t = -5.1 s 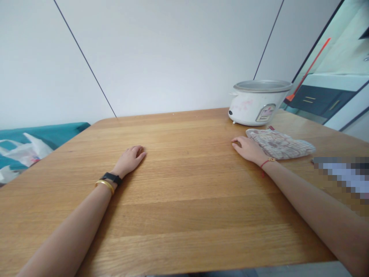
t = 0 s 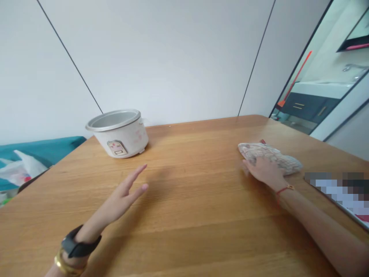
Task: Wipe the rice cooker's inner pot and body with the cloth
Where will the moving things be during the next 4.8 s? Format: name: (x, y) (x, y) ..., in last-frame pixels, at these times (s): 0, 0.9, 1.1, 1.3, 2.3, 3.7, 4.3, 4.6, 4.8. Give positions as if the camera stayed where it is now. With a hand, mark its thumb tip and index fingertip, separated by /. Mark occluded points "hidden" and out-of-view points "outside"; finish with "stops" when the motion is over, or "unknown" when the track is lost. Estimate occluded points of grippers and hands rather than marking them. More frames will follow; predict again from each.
beige patterned cloth: (271, 157) (166, 170) (140, 173) (103, 178) (109, 178) stops
right hand: (242, 160)/(250, 162) (215, 167)/(214, 162) (221, 164)/(219, 160) (221, 165)/(219, 161) (221, 166)/(219, 160) (224, 158)/(224, 155) (223, 161)/(222, 159) (224, 162)/(222, 157) (227, 163)/(221, 157)

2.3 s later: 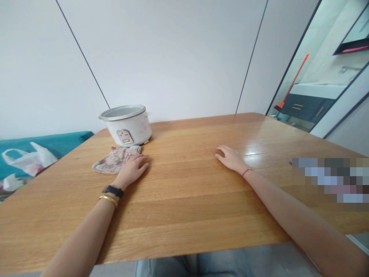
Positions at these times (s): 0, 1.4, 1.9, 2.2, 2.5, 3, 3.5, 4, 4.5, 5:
left hand: (148, 163)/(148, 159) (157, 165)/(155, 160) stops
right hand: (217, 154)/(216, 150) (220, 148)/(220, 147) (220, 151)/(218, 149) (221, 151)/(218, 148) (222, 152)/(218, 148) (220, 147)/(218, 146) (220, 146)/(219, 146) (221, 148)/(219, 146) stops

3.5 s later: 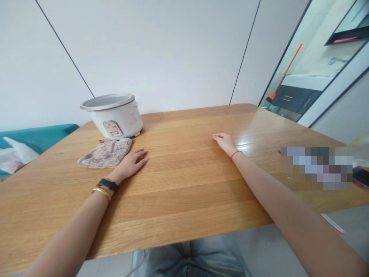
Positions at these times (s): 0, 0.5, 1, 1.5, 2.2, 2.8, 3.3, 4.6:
left hand: (148, 158)/(147, 152) (146, 158)/(145, 151) (134, 155)/(128, 148) (136, 153)/(133, 143) (151, 160)/(150, 152) stops

